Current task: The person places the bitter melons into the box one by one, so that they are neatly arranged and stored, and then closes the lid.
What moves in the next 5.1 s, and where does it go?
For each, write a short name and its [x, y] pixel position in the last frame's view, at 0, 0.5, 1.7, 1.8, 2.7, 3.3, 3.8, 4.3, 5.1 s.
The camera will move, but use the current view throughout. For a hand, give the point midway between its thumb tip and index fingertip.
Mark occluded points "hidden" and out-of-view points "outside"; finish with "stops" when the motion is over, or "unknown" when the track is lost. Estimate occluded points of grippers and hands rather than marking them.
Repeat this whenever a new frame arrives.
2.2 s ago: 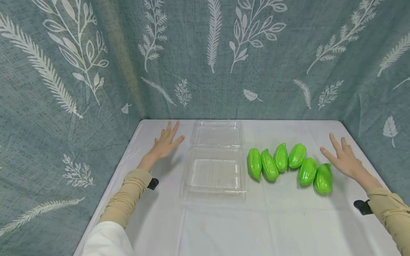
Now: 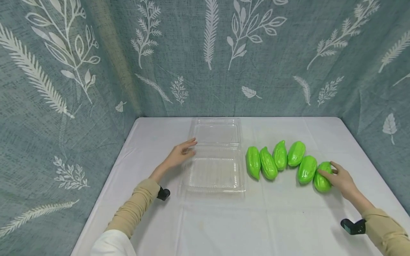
green bitter melon: [323, 177] [323, 177] [326, 172] [326, 171] [314, 158] [295, 152] [277, 152] [261, 150] [236, 154]
right hand: [315, 164] [314, 163] [319, 159] [319, 157] [307, 145] [287, 140] [269, 139] [253, 138] [226, 142]

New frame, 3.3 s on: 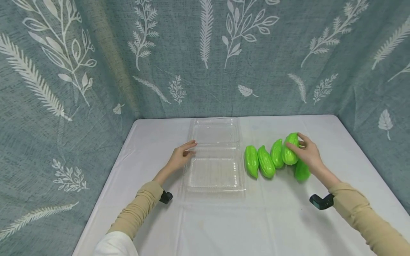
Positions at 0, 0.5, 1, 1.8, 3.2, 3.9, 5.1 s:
green bitter melon: [291, 149] [274, 148] [258, 147] [233, 151] [206, 169] [197, 170] [196, 169]
right hand: [283, 137] [266, 136] [250, 136] [224, 140] [197, 156] [192, 158] [195, 159]

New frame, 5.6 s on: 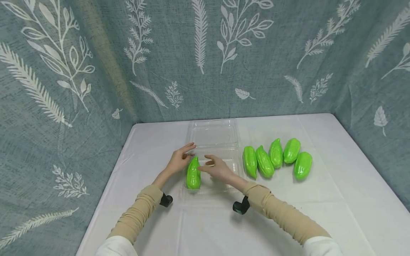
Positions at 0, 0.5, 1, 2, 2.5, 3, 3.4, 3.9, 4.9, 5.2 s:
right hand: [194, 160] [198, 156] [206, 151] [224, 143] [241, 140] [259, 137] [278, 134] [296, 137] [291, 153] [291, 153]

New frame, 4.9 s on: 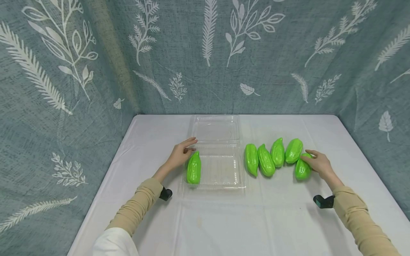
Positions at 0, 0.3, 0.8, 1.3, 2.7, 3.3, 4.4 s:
green bitter melon: [304, 166] [303, 166] [302, 166] [302, 167] [309, 158] [309, 154] [290, 151]

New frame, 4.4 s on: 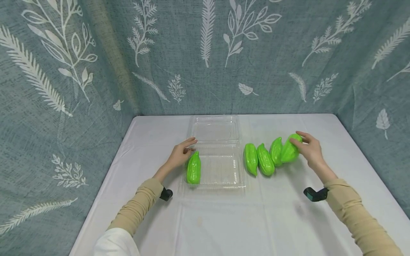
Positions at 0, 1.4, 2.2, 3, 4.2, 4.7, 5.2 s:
green bitter melon: [291, 149] [266, 148] [249, 148] [232, 154] [216, 163] [213, 166] [211, 167]
right hand: [284, 135] [259, 134] [242, 135] [224, 141] [206, 149] [203, 152] [200, 153]

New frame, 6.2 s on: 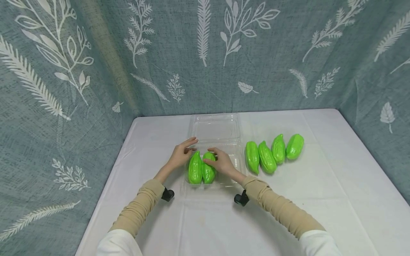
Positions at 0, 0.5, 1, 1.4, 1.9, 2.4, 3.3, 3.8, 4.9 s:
right hand: [198, 154] [199, 153] [200, 153] [202, 151] [205, 150] [209, 147] [222, 138] [237, 133] [275, 127]

